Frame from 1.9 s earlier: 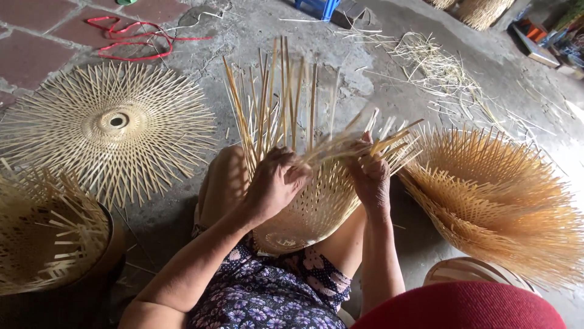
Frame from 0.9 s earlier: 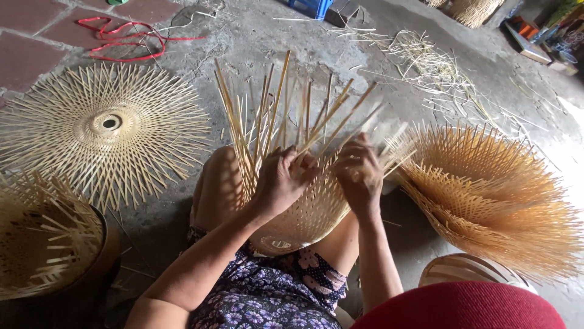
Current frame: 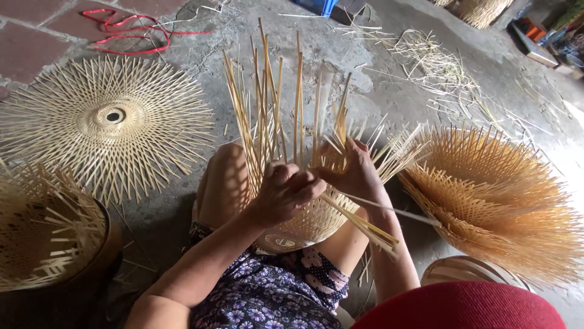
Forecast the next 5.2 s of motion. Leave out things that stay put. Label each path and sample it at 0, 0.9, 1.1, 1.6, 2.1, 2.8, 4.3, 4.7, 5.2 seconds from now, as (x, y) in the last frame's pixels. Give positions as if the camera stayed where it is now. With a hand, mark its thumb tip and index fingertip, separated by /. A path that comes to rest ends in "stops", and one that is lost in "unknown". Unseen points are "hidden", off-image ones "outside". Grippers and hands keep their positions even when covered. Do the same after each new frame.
partly woven pale bamboo basket with long spokes: (308, 192) (303, 192) (305, 191) (304, 192) (293, 183) (310, 192) stops
left hand: (318, 183)/(321, 183) (313, 180)/(308, 172) (311, 184)/(307, 176) (311, 183)/(313, 188) (307, 170)/(301, 165) (310, 172)/(301, 168) (311, 195)/(314, 192) (312, 183)/(305, 176) (309, 188)/(304, 181)
right hand: (314, 171)/(324, 148) (324, 169)/(323, 164) (336, 162)/(336, 143) (321, 170)/(327, 155) (330, 163)/(335, 154) (328, 157)/(330, 152) (320, 158)/(316, 152) (320, 173)/(327, 168) (335, 151)/(331, 149)

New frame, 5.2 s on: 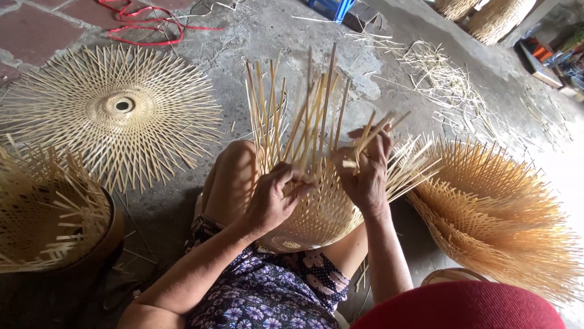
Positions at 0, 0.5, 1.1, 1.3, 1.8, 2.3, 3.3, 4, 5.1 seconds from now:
partly woven pale bamboo basket with long spokes: (314, 192) (313, 193) (310, 190) (310, 191) (309, 190) (307, 189) (305, 183) (309, 193) (307, 186)
left hand: (312, 189)/(308, 182) (315, 184)/(316, 176) (324, 173)/(332, 145) (327, 168)/(325, 166) (327, 171)/(331, 163) (333, 172)/(332, 162) (347, 158)/(354, 156) (355, 176)/(359, 177) (332, 163)/(346, 157)
right hand: (341, 154)/(338, 152) (331, 158)/(331, 153) (333, 166)/(341, 162) (339, 162)/(340, 154) (348, 176)/(350, 177) (349, 171)/(357, 179) (367, 162)/(373, 158) (323, 144)/(330, 142) (357, 171)/(365, 163)

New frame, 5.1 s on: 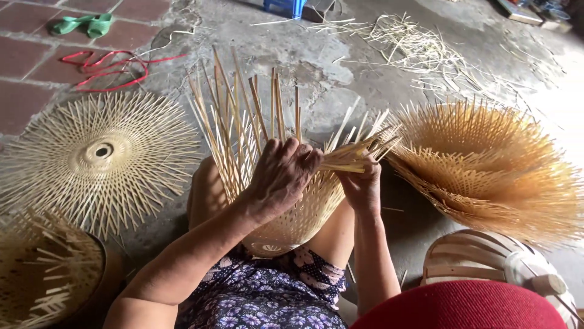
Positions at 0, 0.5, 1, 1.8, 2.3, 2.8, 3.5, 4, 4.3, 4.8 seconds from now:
left hand: (303, 164)/(314, 155) (312, 170)/(315, 151) (312, 161)/(318, 158) (314, 169)/(325, 148) (319, 163)/(327, 157) (323, 175)/(327, 144) (328, 177)/(331, 179) (318, 170)/(334, 162) (318, 168)/(334, 147) (312, 166)/(332, 149)
right hand: (332, 165)/(338, 156) (333, 166)/(333, 162) (339, 173)/(341, 161) (331, 177)/(335, 167) (341, 178)/(346, 167) (340, 182)/(344, 178) (342, 176)/(348, 163) (340, 176)/(345, 170) (347, 179)/(350, 172) (356, 190)/(362, 174)

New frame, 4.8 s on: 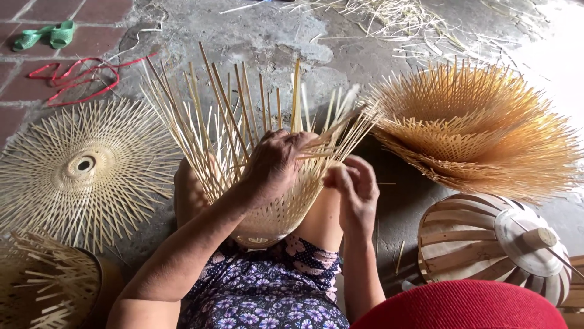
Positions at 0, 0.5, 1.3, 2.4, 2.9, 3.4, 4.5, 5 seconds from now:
left hand: (296, 154)/(314, 134) (298, 160)/(314, 135) (304, 162)/(316, 137) (311, 161)/(318, 150) (316, 166)/(318, 159) (310, 160)/(318, 156) (307, 149)/(300, 139) (304, 152)/(299, 143)
right hand: (342, 173)/(347, 156) (326, 177)/(328, 166) (302, 179)/(303, 172) (324, 149)/(326, 145) (317, 154)/(322, 132) (312, 155)/(322, 126) (312, 151)/(316, 151) (315, 147)/(320, 142)

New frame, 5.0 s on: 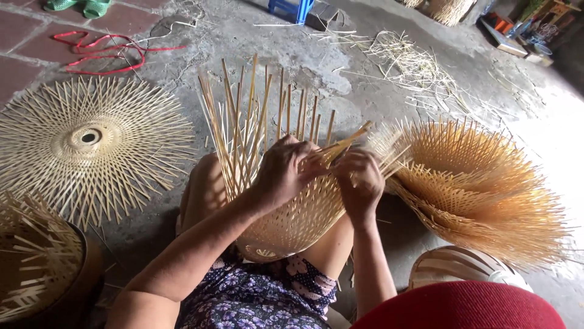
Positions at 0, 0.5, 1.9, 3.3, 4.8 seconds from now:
partly woven pale bamboo basket with long spokes: (288, 196) (289, 196) (295, 194) (292, 186) (289, 183)
left hand: (326, 168)/(326, 158) (325, 172)/(323, 167) (323, 174)/(323, 170) (328, 159)/(327, 153) (309, 189)/(297, 152)
right hand: (336, 166)/(342, 162) (335, 161)/(337, 160) (323, 153)/(329, 137) (331, 152)/(335, 138) (330, 149)/(329, 147)

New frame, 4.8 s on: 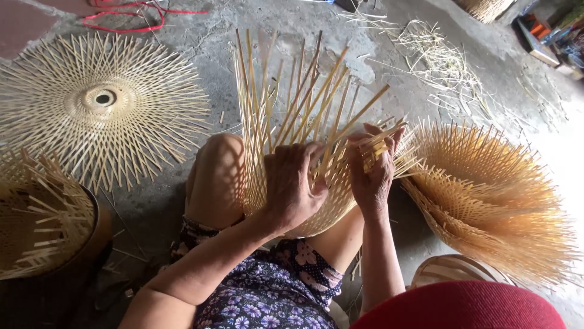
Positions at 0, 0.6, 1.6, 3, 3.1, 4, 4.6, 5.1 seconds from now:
partly woven pale bamboo basket with long spokes: (305, 175) (309, 178) (305, 183) (311, 182) (311, 183) (306, 190) stops
left hand: (323, 183)/(320, 144) (302, 171)/(304, 151) (310, 186)/(308, 184) (313, 181)/(307, 178) (313, 182)/(308, 179) (314, 191)/(306, 181) (314, 190)/(310, 182) (315, 191)/(311, 187)
right hand: (353, 145)/(353, 143) (359, 145)/(357, 138) (329, 151)/(339, 146) (338, 144)/(350, 145) (348, 147)/(356, 149) (340, 133)/(335, 125) (353, 160)/(359, 160) (328, 170)/(330, 159)

